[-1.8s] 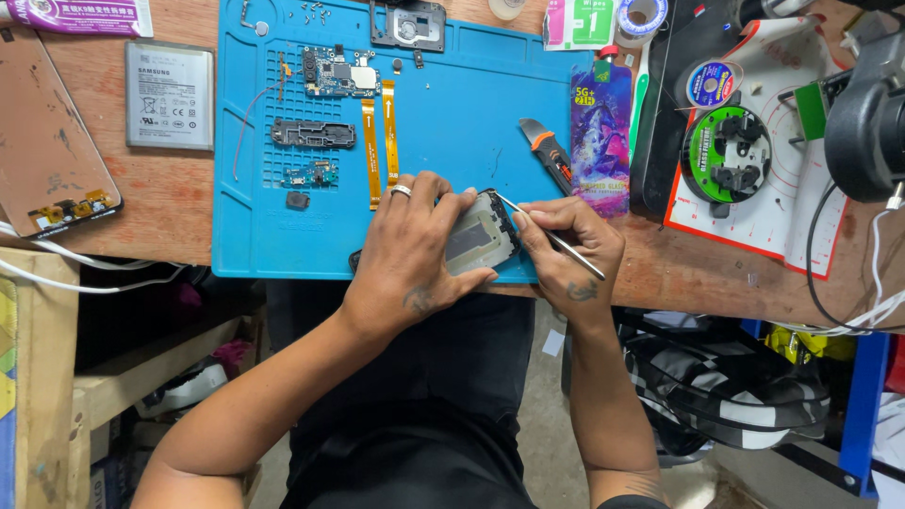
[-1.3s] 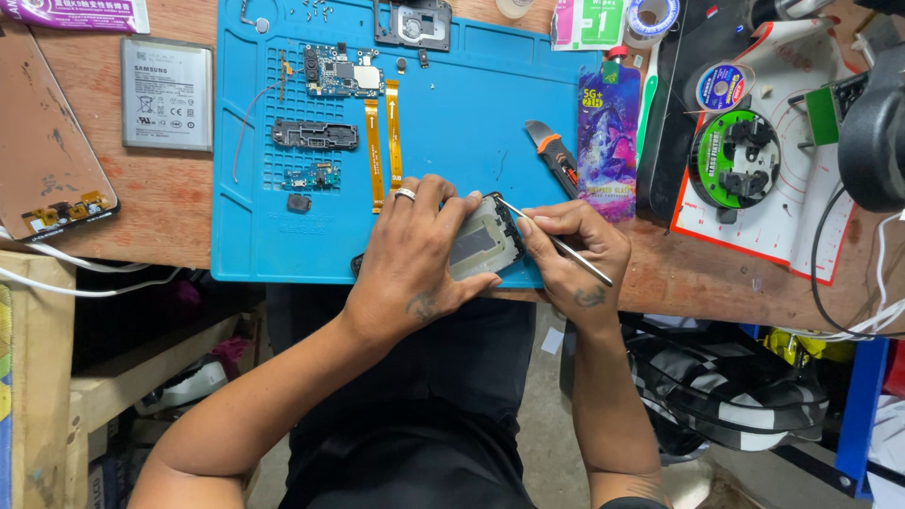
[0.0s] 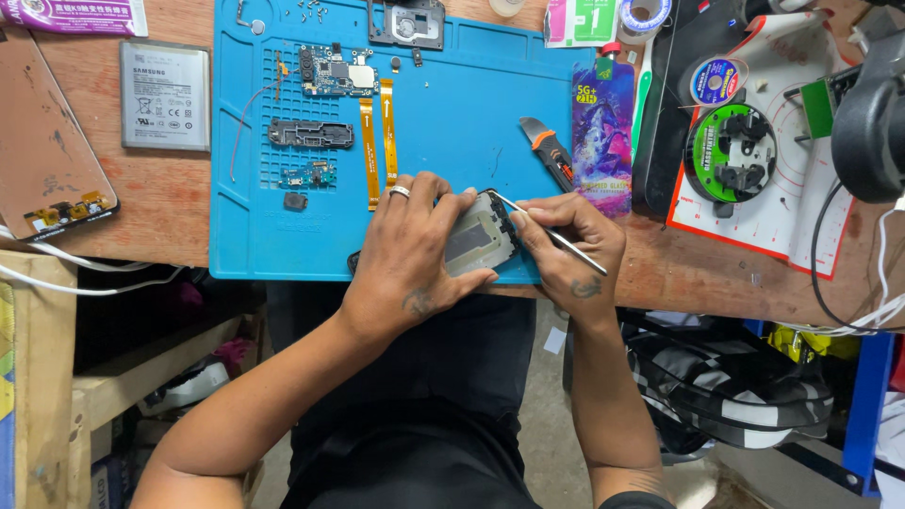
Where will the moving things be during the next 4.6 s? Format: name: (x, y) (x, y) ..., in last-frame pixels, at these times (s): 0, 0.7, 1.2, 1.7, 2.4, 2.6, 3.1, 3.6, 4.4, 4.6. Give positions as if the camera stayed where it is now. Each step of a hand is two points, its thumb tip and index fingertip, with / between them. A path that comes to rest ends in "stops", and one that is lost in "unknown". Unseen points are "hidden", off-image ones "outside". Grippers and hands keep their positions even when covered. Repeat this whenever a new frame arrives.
black and grey phone frame: (434, 245) (434, 243) (434, 244) (440, 266) (427, 342) (426, 360) (445, 381) (538, 216) (452, 187) (457, 168)
metal tweezers: (550, 233) (546, 234) (565, 227) (563, 236) (546, 284) (578, 282) (599, 315) (639, 300) (600, 278) (602, 312)
left hand: (487, 282)/(468, 195) (488, 281)/(468, 194) (486, 282)/(466, 195) (494, 312)/(485, 194) (471, 395)/(480, 270) (471, 412)/(481, 284) (474, 457)/(519, 332) (505, 342)/(453, 273) (469, 231)/(458, 190) (473, 220)/(446, 170)
right hand: (521, 214)/(532, 216) (513, 219)/(527, 220) (538, 209)/(552, 206) (492, 262)/(523, 207) (494, 294)/(510, 282) (520, 269)/(542, 268) (558, 347)/(555, 312) (593, 282)/(611, 269) (625, 273)/(565, 204) (596, 267)/(553, 218)

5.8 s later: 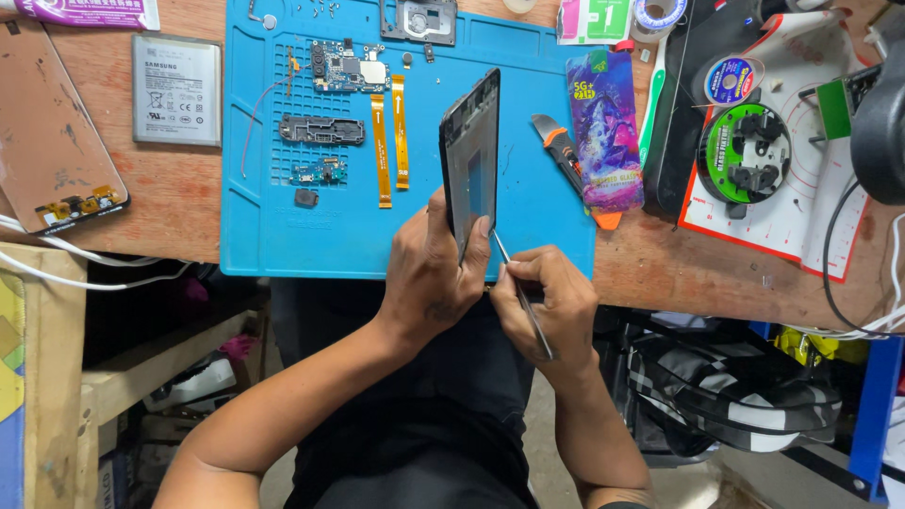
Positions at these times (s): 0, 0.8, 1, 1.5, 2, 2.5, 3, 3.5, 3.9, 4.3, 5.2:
black and grey phone frame: (471, 170) (464, 149) (465, 148) (463, 146) (458, 149) (481, 150) (484, 171) (466, 169) (462, 165) stops
metal tweezers: (522, 294) (514, 279) (517, 298) (513, 286) (513, 286) (542, 281) (550, 275) (553, 281) (543, 291) stops
left hand: (485, 220)/(466, 187) (475, 195)/(457, 159) (473, 199)/(452, 167) (470, 198)/(450, 167) (488, 195)/(433, 120) (498, 214)/(427, 117) (485, 252)/(451, 181) (494, 253)/(478, 202) (492, 250)/(486, 200) stops
right hand: (507, 266)/(518, 270) (495, 253)/(508, 256) (495, 270)/(510, 275) (492, 258)/(508, 265) (492, 260)/(510, 263) (522, 258)/(535, 259) (526, 251)/(539, 241) (526, 253)/(535, 235) (521, 261)/(535, 267) (518, 262)/(530, 269) (518, 254)/(531, 264)

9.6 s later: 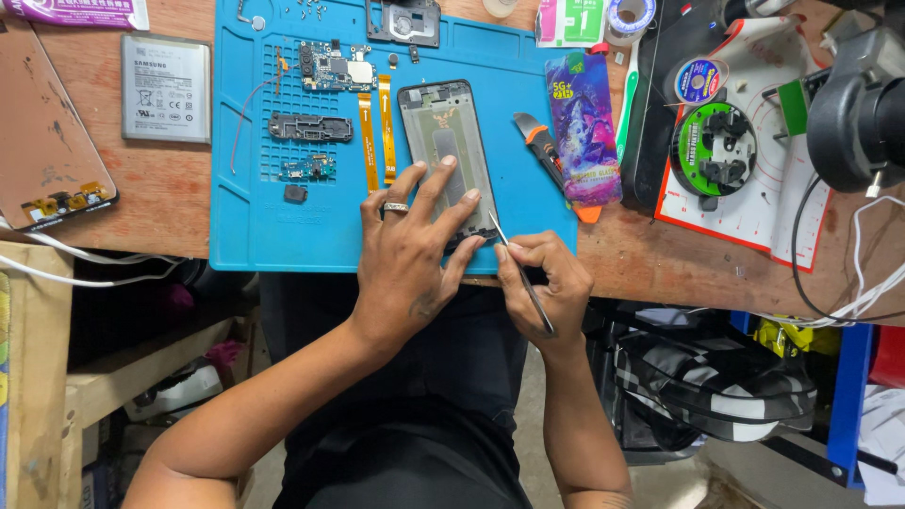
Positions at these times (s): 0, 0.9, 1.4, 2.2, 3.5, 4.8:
metal tweezers: (520, 273) (522, 280) (521, 269) (513, 273) (495, 276) (518, 273)
left hand: (481, 245)/(473, 198) (480, 244)/(472, 198) (479, 243)/(472, 197) (473, 242)/(461, 184) (472, 246)/(464, 188) (468, 250)/(462, 225)
right hand: (499, 245)/(512, 252) (500, 246)/(514, 254) (503, 245)/(515, 252) (488, 258)/(479, 221) (466, 260)/(483, 219) (485, 240)/(492, 222)

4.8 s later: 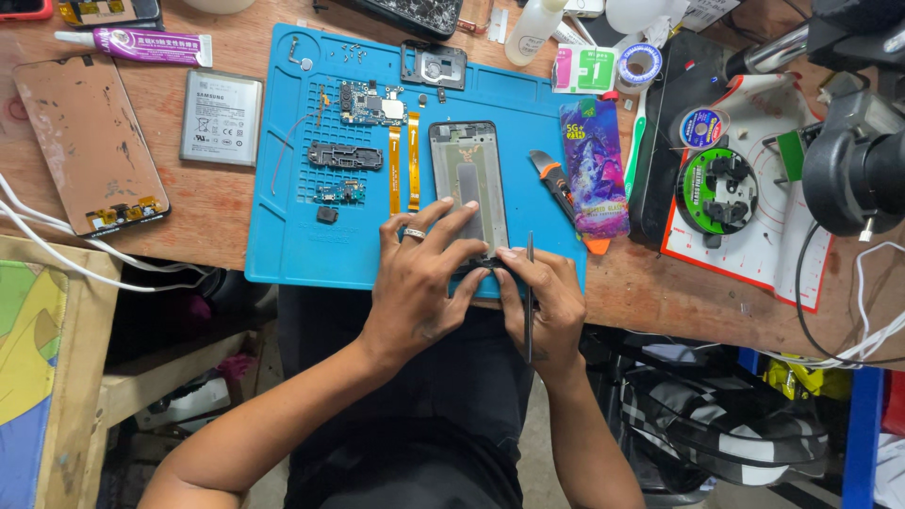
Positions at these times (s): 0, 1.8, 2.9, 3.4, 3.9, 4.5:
left hand: (483, 275)/(478, 252) (484, 215)/(481, 193) unknown

